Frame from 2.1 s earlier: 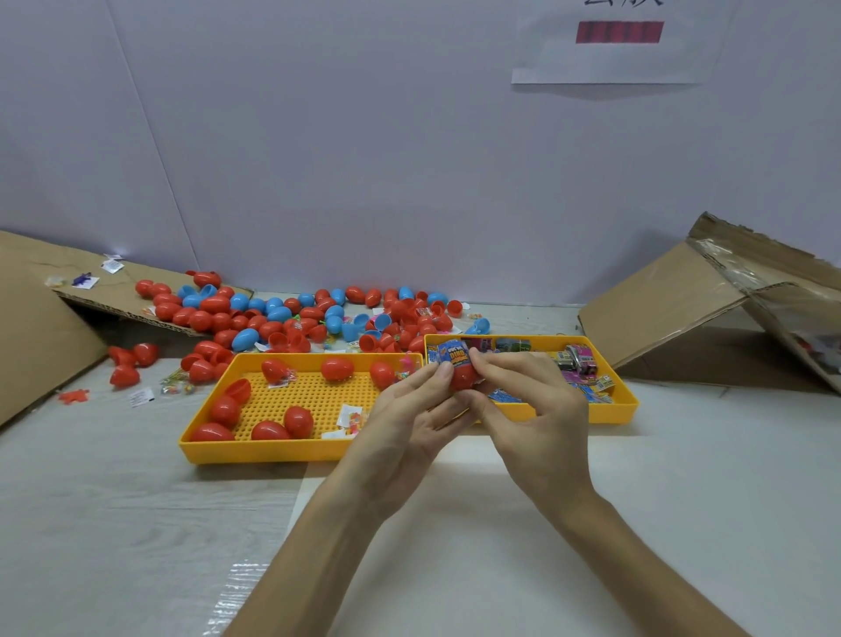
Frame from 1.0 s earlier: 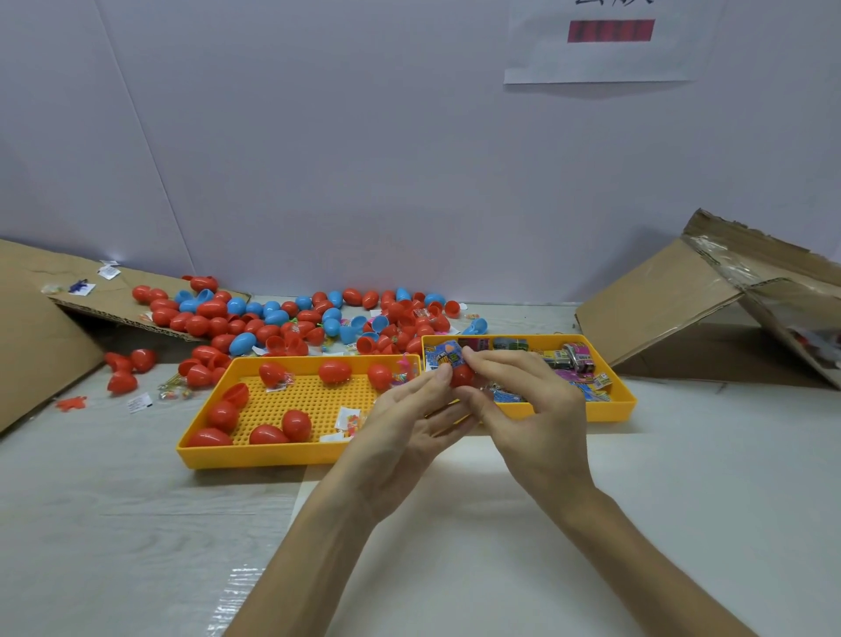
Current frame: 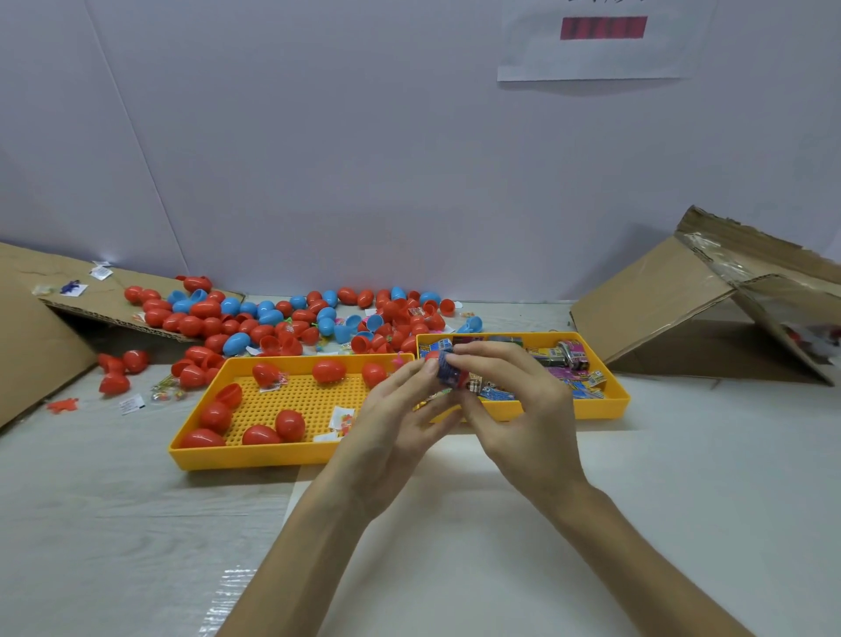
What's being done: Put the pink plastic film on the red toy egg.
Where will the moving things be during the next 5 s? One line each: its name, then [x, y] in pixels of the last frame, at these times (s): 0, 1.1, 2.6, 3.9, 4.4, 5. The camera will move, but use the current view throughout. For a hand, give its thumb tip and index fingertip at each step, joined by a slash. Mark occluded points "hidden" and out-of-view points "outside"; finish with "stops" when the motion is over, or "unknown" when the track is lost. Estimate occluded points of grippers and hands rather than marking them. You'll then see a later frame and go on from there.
right hand: [457, 386]/[453, 350] [460, 379]/[457, 375] [479, 370]/[476, 381] [472, 369]/[469, 379] [465, 377]/[464, 386] [463, 376]/[463, 386]

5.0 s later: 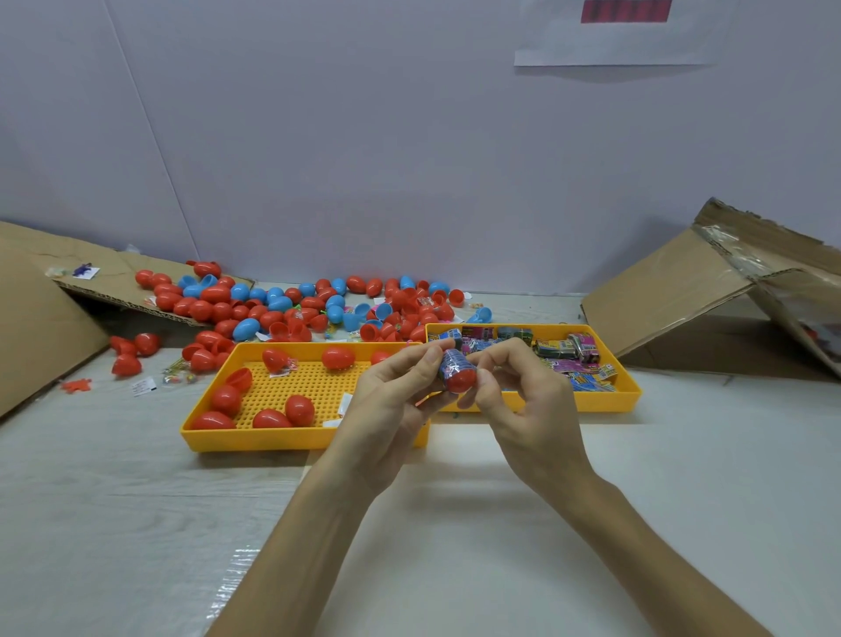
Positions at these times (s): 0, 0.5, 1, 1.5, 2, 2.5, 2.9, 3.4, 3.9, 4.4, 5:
red toy egg with blue film: [457, 372] [455, 370] [452, 359] [453, 362] [451, 364] [451, 367] [447, 374] [438, 385] [452, 378] [449, 373] [709, 210]
red toy egg: [300, 410] [300, 410] [300, 410] [300, 410] [300, 410] [300, 410] [300, 410] [300, 410] [300, 410] [300, 410] [311, 392]
left hand: [442, 346]/[465, 340] [438, 345]/[461, 341] [432, 333]/[447, 319] [435, 344]/[447, 328] [436, 344]/[454, 335] [437, 344]/[452, 343] [440, 348]/[454, 352] [443, 347]/[451, 359] [439, 346]/[458, 358] [433, 336]/[445, 362] [317, 404]/[318, 379]
right hand: [475, 365]/[476, 374] [475, 366]/[473, 370] [456, 378]/[466, 349] [450, 381]/[457, 345] [453, 384]/[460, 358] [453, 379]/[454, 350] [450, 386]/[455, 379] [457, 380]/[456, 376] [474, 367]/[470, 371] [449, 373]/[458, 349] [691, 227]/[665, 220]

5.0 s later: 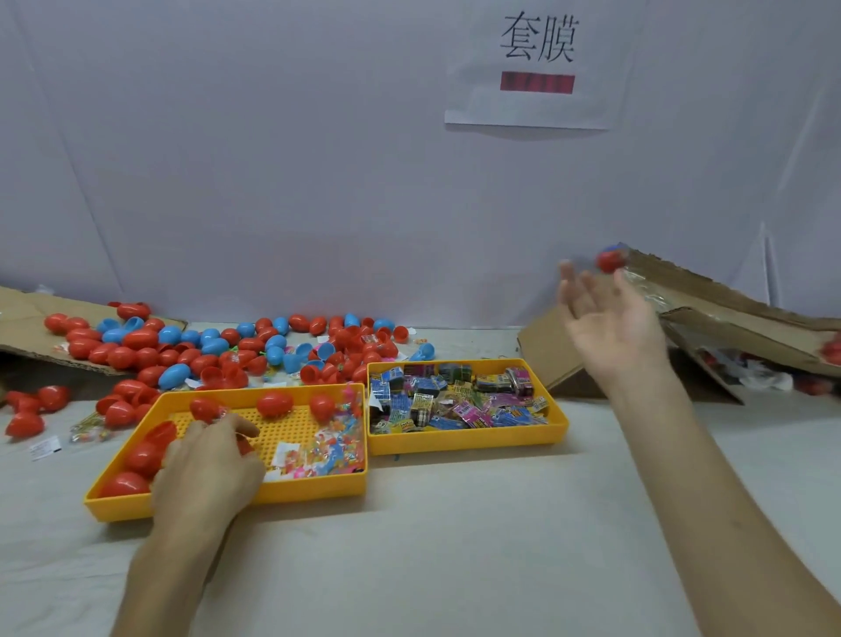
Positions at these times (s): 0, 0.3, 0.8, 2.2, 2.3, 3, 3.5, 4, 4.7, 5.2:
red toy egg with blue film: [611, 259] [779, 333] hidden hidden hidden hidden hidden hidden hidden hidden
red toy egg: [240, 445] [253, 435] [289, 435] [356, 428] [350, 429] [349, 437] [342, 431] [341, 432] [339, 427] [335, 427]
pink plastic film: hidden hidden [476, 405] [416, 398] [413, 402] [443, 386] [418, 398] [400, 411] [393, 414] [393, 411]
left hand: [249, 456]/[251, 428] [264, 444]/[269, 413] [305, 433]/[308, 401] [402, 413]/[403, 407] [395, 408]/[397, 411] [383, 413]/[378, 378] [399, 413]/[396, 410] [390, 411]/[390, 417] [387, 406]/[385, 408] [384, 403]/[383, 408]
right hand: [597, 273]/[576, 267] [520, 367]/[506, 360] [475, 403]/[474, 408] [418, 408]/[408, 399] [415, 410]/[407, 401] [445, 390]/[444, 383] [419, 405]/[414, 393] [398, 421]/[407, 412] [394, 409]/[397, 417] [403, 406]/[394, 413]

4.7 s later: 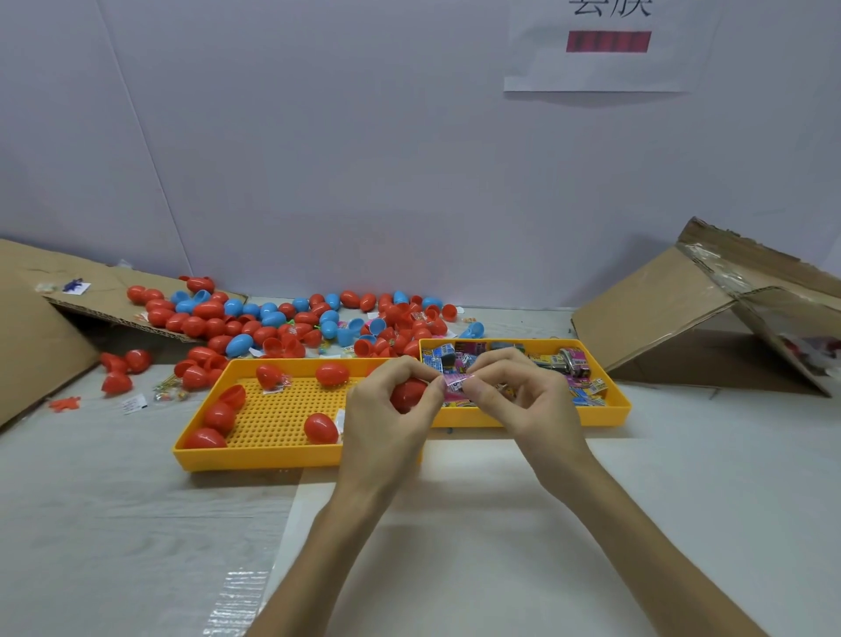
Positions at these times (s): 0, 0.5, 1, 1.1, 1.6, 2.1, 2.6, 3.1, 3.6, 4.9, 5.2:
red toy egg: [409, 393] [406, 392] [416, 379] [418, 377] [438, 386] [439, 383] [439, 382] [441, 376] [441, 375] [449, 382] [450, 385]
pink plastic film: [455, 385] [455, 382] [457, 376] [467, 369] [462, 382] [463, 379] [462, 378] [464, 373] [463, 373] [470, 374] [471, 376]
left hand: [447, 378]/[446, 380] [445, 374]/[444, 379] [425, 378]/[450, 344] [419, 378]/[450, 342] [447, 387]/[466, 350] [462, 387]/[456, 356] [464, 389]/[455, 348] [465, 389]/[455, 339] [447, 378]/[451, 338] [463, 382]/[462, 350] [465, 382]/[466, 357]
right hand: [457, 379]/[461, 387] [466, 378]/[457, 384] [475, 371]/[463, 378] [484, 365]/[470, 369] [475, 373]/[459, 376] [477, 374]/[463, 376] [477, 377]/[461, 375] [478, 371]/[464, 371] [477, 375]/[465, 371] [481, 371]/[472, 366] [480, 373]/[472, 366]

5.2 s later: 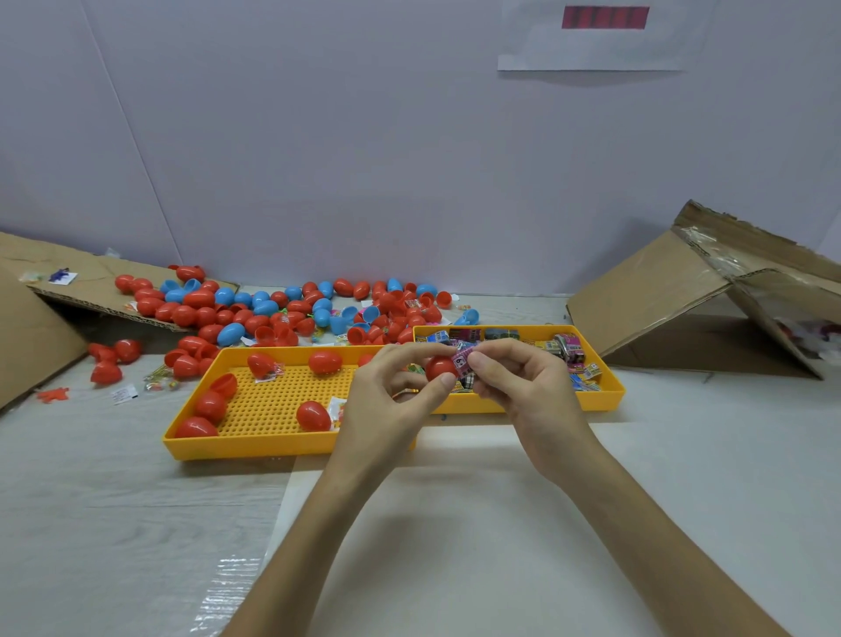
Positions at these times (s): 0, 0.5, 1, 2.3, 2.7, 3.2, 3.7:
pink plastic film: [464, 361] [462, 349] [447, 336] stops
left hand: [457, 368]/[459, 342] [449, 362]/[450, 340] [433, 353]/[437, 329] [437, 355]/[457, 346] [439, 358]/[463, 351] [440, 348]/[468, 347] [433, 352]/[471, 346]
right hand: [472, 358]/[465, 351] [488, 345]/[479, 335] [447, 367]/[473, 338] [457, 371]/[467, 338] [455, 369]/[466, 334] [456, 375]/[469, 339] [450, 373]/[464, 332]

